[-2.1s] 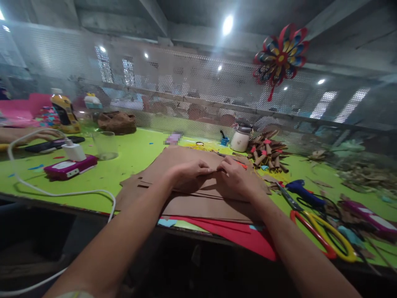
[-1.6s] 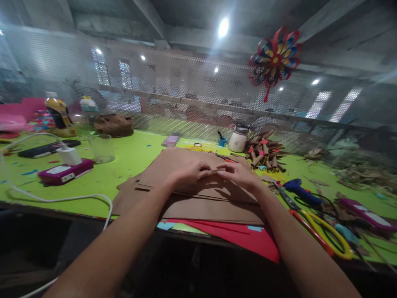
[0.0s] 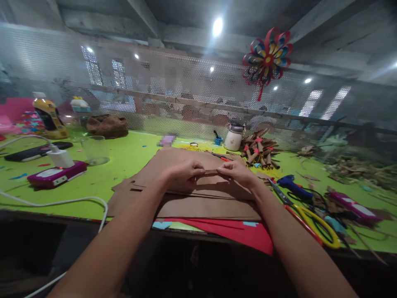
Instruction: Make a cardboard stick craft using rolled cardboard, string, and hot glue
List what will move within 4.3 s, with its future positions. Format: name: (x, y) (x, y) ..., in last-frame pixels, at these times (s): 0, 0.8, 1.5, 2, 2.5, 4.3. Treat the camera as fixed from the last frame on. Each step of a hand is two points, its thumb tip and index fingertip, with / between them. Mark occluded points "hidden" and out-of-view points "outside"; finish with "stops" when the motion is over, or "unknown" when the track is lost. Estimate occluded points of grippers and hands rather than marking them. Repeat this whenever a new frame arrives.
folded brown cardboard strip: (211, 172) (219, 169) (205, 167) (207, 180) (208, 183) (207, 174)
left hand: (209, 175)/(205, 182) (209, 169)/(205, 176) (203, 159)/(204, 162) (206, 183)/(205, 184) unknown

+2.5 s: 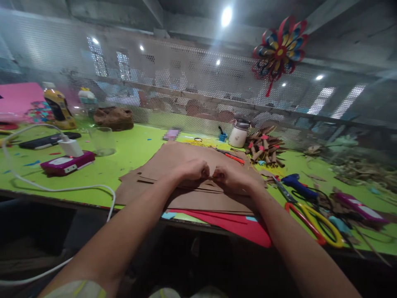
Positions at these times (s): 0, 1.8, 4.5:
folded brown cardboard strip: (211, 177) (211, 169) (211, 171)
right hand: (217, 180)/(214, 182) (215, 172)/(212, 169) (219, 173)/(221, 179)

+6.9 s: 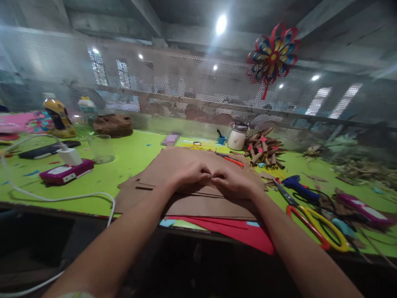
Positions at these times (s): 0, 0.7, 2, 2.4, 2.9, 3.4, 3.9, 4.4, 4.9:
right hand: (213, 180)/(210, 182) (213, 184)/(211, 186) (226, 188)/(221, 188) (229, 189)/(225, 188) (223, 186)/(223, 187) unknown

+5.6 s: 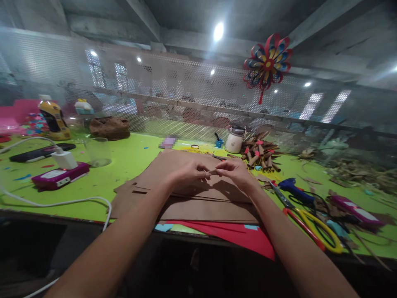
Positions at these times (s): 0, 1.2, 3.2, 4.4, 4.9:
folded brown cardboard strip: (211, 171) (212, 170) (210, 180) (207, 163) (206, 161)
right hand: (218, 172)/(216, 169) (214, 172)/(214, 176) (220, 176)/(222, 179) (204, 180)/(202, 183) (206, 177)/(201, 179)

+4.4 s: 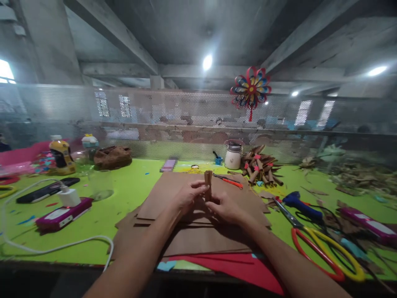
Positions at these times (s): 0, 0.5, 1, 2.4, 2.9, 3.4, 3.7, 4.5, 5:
folded brown cardboard strip: (208, 187) (206, 185) (204, 182) (197, 170) (191, 167) (192, 168) (192, 168) (194, 169) (195, 170)
large red and yellow scissors: (306, 233) (306, 233) (306, 233) (296, 212) (227, 207) (227, 212) (228, 213) (230, 214) (232, 216)
left hand: (208, 188)/(209, 185) (208, 191)/(208, 190) (205, 187)/(207, 184) (199, 175)/(201, 171) (192, 172)/(192, 166) (195, 174)/(193, 166) (195, 175)/(194, 167) stops
right hand: (207, 205)/(205, 209) (209, 202)/(204, 204) (203, 203)/(209, 212) (286, 224)/(276, 206) (221, 215)/(224, 199) (221, 222)/(224, 204) (222, 222)/(224, 203) (224, 224)/(225, 205) (224, 226)/(227, 207)

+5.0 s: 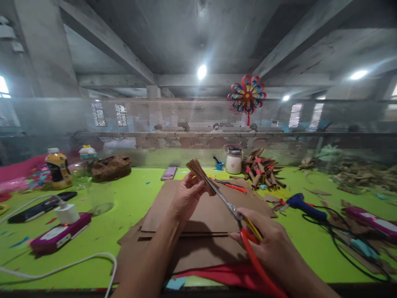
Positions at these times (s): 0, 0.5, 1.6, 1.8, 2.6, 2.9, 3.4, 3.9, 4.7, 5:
folded brown cardboard strip: (202, 177) (203, 179) (206, 184) (209, 186) (212, 188) (213, 189) (214, 189) (216, 193) (215, 193) (222, 196)
large red and yellow scissors: (243, 223) (239, 223) (238, 222) (237, 222) (238, 222) (237, 220) (237, 219) (236, 219) (248, 218) (254, 221)
left hand: (205, 183)/(201, 172) (207, 186)/(206, 177) (209, 190)/(208, 180) (211, 193)/(210, 181) (214, 196)/(214, 180) (216, 197)/(215, 181) (216, 198)/(215, 179) (219, 201)/(218, 186) (218, 200)/(218, 188) (224, 203)/(223, 195)
right hand: (236, 234)/(236, 214) (232, 233)/(233, 212) (232, 231)/(232, 211) (230, 229)/(230, 211) (230, 228)/(232, 211) (228, 226)/(230, 209) (229, 225)/(231, 209) (228, 222)/(231, 206) (239, 225)/(243, 207) (245, 226)/(248, 209)

